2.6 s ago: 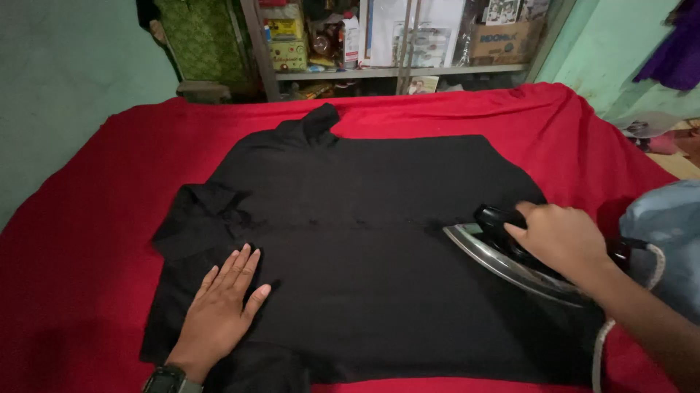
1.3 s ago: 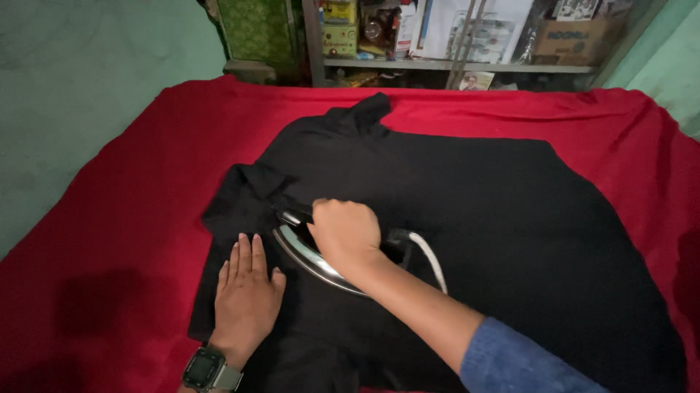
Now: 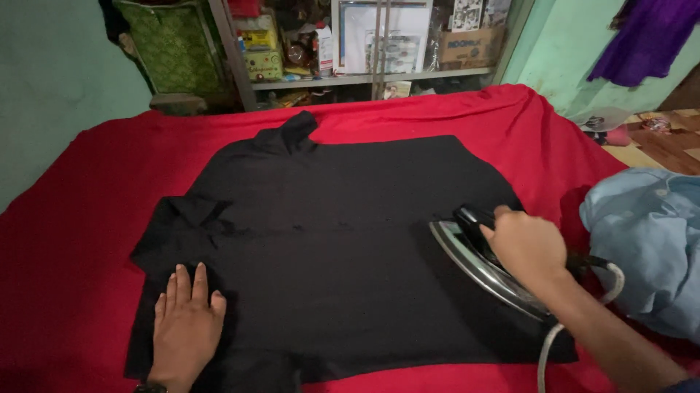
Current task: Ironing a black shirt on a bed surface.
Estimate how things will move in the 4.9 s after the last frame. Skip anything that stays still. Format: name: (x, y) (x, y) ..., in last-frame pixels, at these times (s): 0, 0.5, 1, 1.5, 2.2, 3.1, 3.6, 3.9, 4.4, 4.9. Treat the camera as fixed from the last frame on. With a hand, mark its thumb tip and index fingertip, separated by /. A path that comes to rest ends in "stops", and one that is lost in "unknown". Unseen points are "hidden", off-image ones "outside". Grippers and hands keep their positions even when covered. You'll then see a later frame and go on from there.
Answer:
black and chrome iron: (503, 265) (556, 269) (496, 236) (463, 201) (480, 225) (489, 219) (476, 202) (467, 194) (478, 216) (466, 190)
left hand: (215, 293)/(195, 267) (216, 291)/(197, 264) (218, 292)/(199, 264) (278, 247)/(258, 215) (289, 247)/(275, 221) (287, 246)/(276, 220) (290, 246)/(275, 221) stops
right hand: (482, 230)/(506, 227) (546, 226)/(572, 233) (488, 196)/(507, 201) (467, 161)/(468, 165) (483, 181)/(492, 184) (481, 178)/(503, 180) (463, 167)/(482, 168) (442, 144)/(468, 162) (450, 166)/(478, 181) (437, 142)/(466, 164)

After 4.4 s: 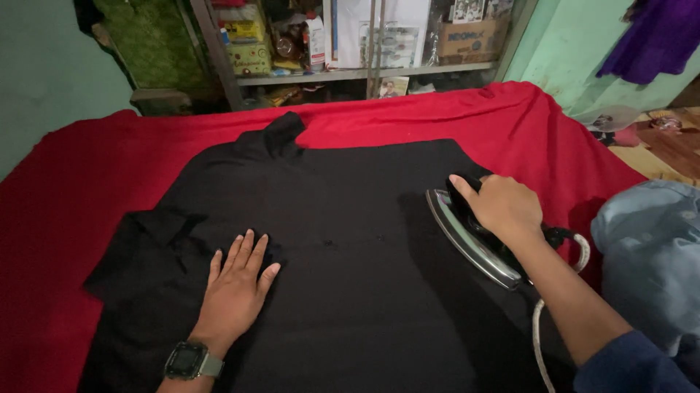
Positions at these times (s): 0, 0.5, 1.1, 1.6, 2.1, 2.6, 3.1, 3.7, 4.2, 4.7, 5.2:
black and chrome iron: (483, 234) (470, 203) (482, 224) (462, 198) (482, 214) (477, 194) (473, 187) (479, 231) (454, 198) (452, 200) (404, 178)
right hand: (454, 179)/(484, 195) (439, 150)/(469, 174) (453, 171)/(485, 197) (434, 147)/(466, 176) (457, 155)/(486, 191) (458, 137)/(481, 170) (452, 132)/(475, 164) (451, 173)/(483, 208) (425, 145)/(454, 174) (419, 151)/(453, 178) (365, 146)/(397, 153)

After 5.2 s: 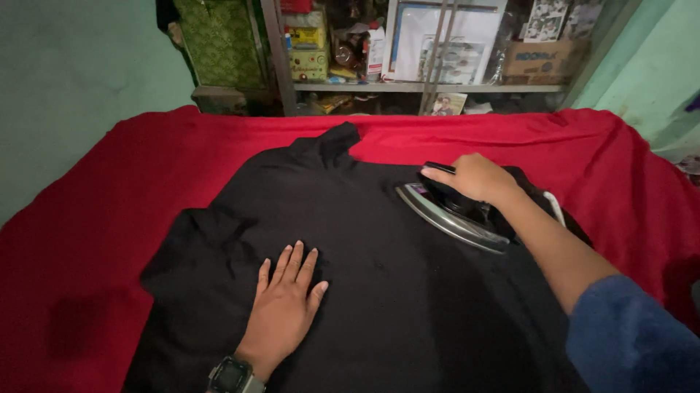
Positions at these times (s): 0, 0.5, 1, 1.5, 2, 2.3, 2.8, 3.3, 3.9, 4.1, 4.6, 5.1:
black and chrome iron: (465, 213) (468, 205) (538, 222) (576, 265) (560, 323) (583, 369) outside outside outside outside outside outside
right hand: (426, 174)/(457, 183) (434, 158)/(468, 172) (513, 163)/(549, 177) (539, 195)/(579, 236) (521, 236)/(553, 267) (536, 269)/(572, 301) (549, 315)/(592, 353) (523, 319)/(570, 357) (504, 303)/(552, 341) (555, 310)/(600, 349) outside outside

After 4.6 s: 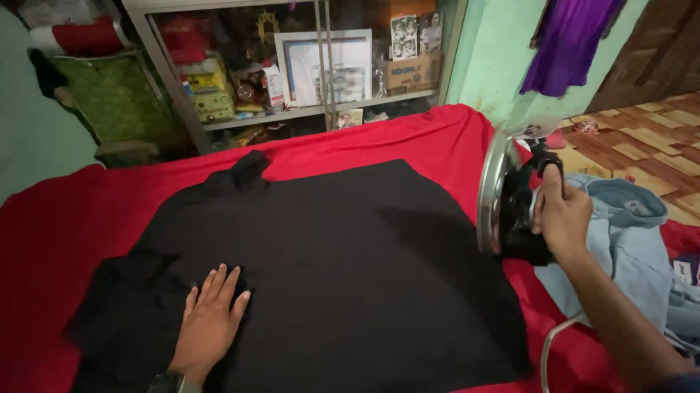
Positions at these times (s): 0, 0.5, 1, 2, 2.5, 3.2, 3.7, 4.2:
black and chrome iron: (518, 199) (570, 220) (556, 217) (523, 209) stops
black shirt: (301, 278) (301, 278) (301, 278) (301, 278) (306, 283) (290, 276) (291, 305) (292, 332)
left hand: (247, 294)/(233, 269) (246, 294)/(233, 271) (246, 297)/(233, 273) outside/(88, 372) outside outside unknown
right hand: (552, 168)/(540, 213) (643, 230)/(596, 236) (612, 223)/(573, 235) (488, 375)/(467, 340) (499, 332)/(487, 311) (531, 257)/(527, 240) unknown

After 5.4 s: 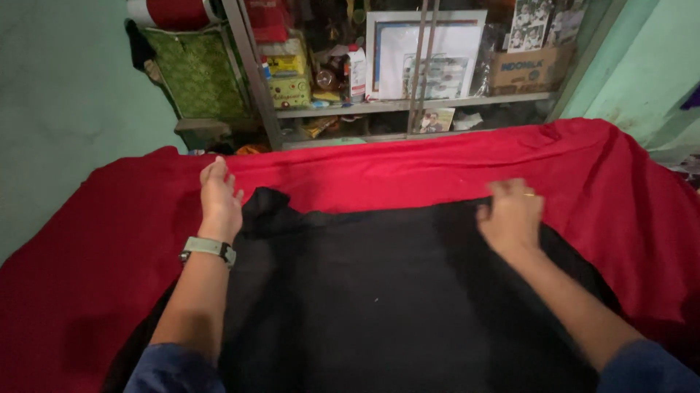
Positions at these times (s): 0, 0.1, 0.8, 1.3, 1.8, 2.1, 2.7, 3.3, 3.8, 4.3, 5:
black shirt: (377, 300) (379, 297) (386, 293) (389, 319) (388, 317) (396, 322) (401, 334) (389, 345) (398, 358) (385, 357) (370, 360)
left hand: (219, 162)/(221, 162) (227, 184)/(232, 180) (284, 170)/(277, 164) (175, 346)/(177, 330) outside outside/(184, 384) (150, 388)/(179, 378) outside outside outside (513, 387)/(510, 362)
right hand: (486, 206)/(493, 188) (426, 245)/(426, 238) (399, 268)/(400, 269) (589, 363)/(601, 349) outside outside outside/(651, 386) outside outside/(656, 381) outside/(626, 364) (624, 373)/(614, 347)

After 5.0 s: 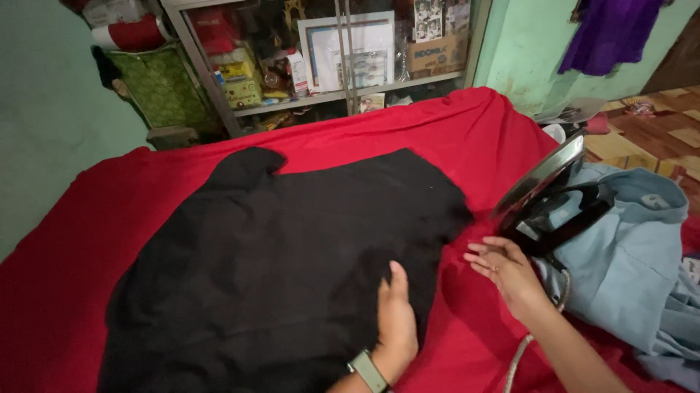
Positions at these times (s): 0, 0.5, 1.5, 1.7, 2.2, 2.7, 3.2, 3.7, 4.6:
black shirt: (290, 271) (289, 269) (289, 270) (291, 270) (308, 276) stops
left hand: (392, 264)/(400, 257) (379, 254)/(392, 246) (404, 258)/(417, 242) (412, 264)/(426, 247) (508, 361)/(510, 325) (431, 328)/(426, 293) (309, 287)/(285, 260) (181, 302)/(150, 281) (236, 334)/(203, 302)
right hand: (488, 256)/(484, 241) (448, 229)/(451, 220) (467, 240)/(461, 223) (464, 237)/(463, 223) (477, 243)/(476, 217) (435, 268)/(434, 241) (399, 260)/(407, 228) (424, 256)/(445, 222) (403, 316)/(423, 261)

